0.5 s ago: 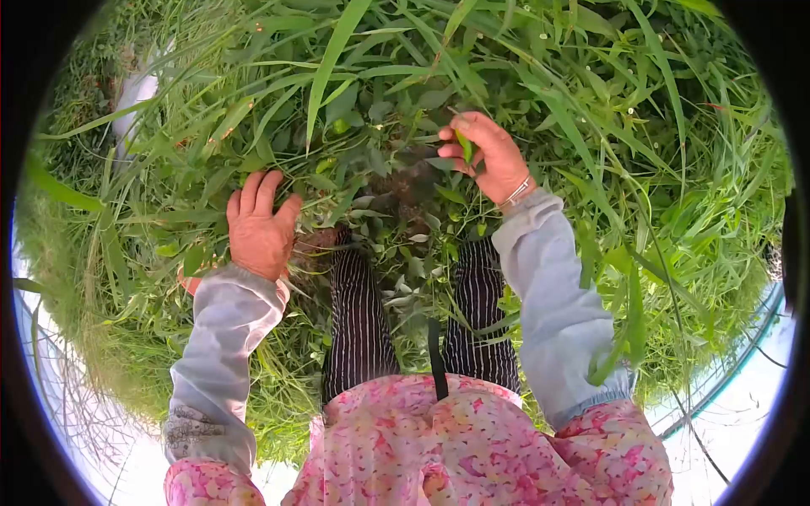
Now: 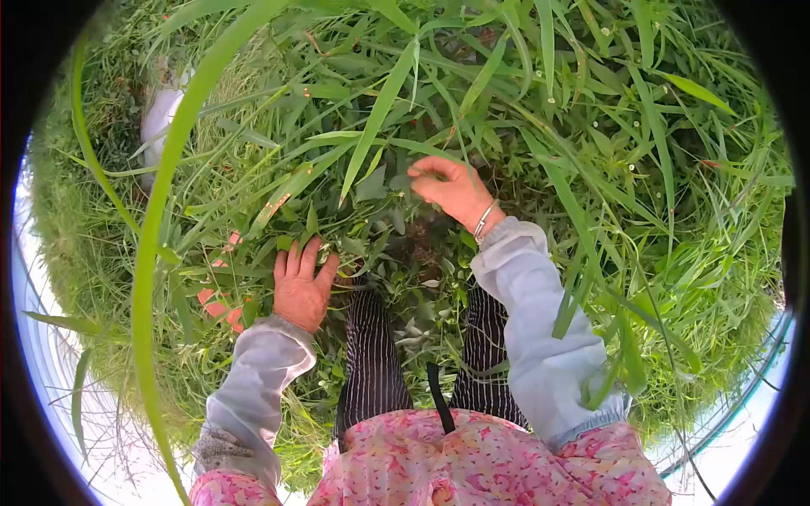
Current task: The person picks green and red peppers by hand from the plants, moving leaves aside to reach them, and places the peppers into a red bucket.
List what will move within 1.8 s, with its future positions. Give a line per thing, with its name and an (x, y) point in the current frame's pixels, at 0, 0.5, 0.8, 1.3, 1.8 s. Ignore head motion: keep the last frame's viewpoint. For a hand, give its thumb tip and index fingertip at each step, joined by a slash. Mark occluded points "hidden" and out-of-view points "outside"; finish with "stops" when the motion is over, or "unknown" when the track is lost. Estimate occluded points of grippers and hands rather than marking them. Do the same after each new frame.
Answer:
long green pepper: (435, 176) (423, 207) (415, 226) (402, 258) (454, 255)
small green pepper: hidden hidden hidden (386, 249) (448, 224)
leafy pepper plant: (323, 234) (328, 238) (327, 245) (352, 226) (364, 227)
left hand: (323, 280)/(332, 256) (333, 296)/(343, 265) (350, 305)/(354, 281) (339, 182)/(331, 177) (349, 184)/(337, 168)
right hand: (413, 184)/(411, 173) (379, 227)/(370, 196) (376, 239)/(371, 214) (387, 264)/(393, 238) (449, 231)/(438, 221)

